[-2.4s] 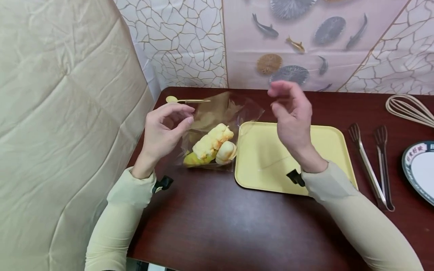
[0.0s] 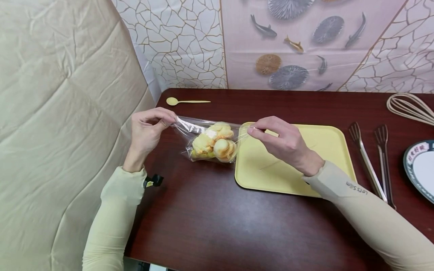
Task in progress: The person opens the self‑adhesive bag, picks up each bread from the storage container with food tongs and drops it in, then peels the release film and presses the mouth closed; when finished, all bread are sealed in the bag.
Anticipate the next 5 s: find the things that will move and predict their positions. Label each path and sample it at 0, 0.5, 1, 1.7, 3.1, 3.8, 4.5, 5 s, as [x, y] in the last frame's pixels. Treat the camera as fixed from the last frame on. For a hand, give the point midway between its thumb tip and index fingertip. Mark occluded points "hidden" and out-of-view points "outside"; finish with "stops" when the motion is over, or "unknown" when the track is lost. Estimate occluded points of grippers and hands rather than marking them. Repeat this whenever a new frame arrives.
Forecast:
left hand: [181, 119] [182, 117] [185, 119] [197, 112] [213, 132] [205, 133] [198, 133] [187, 135]
right hand: [255, 133] [258, 131] [260, 129] [260, 129] [224, 139] [240, 143] [244, 141] [245, 134]

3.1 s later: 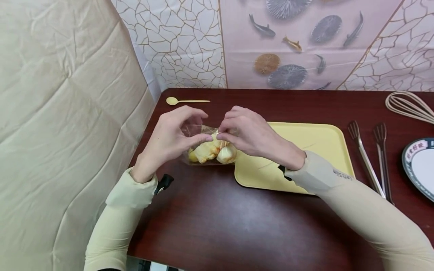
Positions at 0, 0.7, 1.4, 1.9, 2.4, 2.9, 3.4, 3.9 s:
clear plastic bag of bread rolls: [211, 147] [209, 144] [207, 143] [207, 142] [203, 156] [201, 153] [201, 150] [200, 148]
left hand: [212, 130] [204, 132] [197, 132] [187, 134] [176, 144] [183, 120] [189, 114] [189, 111]
right hand: [224, 138] [239, 142] [243, 140] [244, 132] [241, 142] [239, 134] [235, 128] [234, 124]

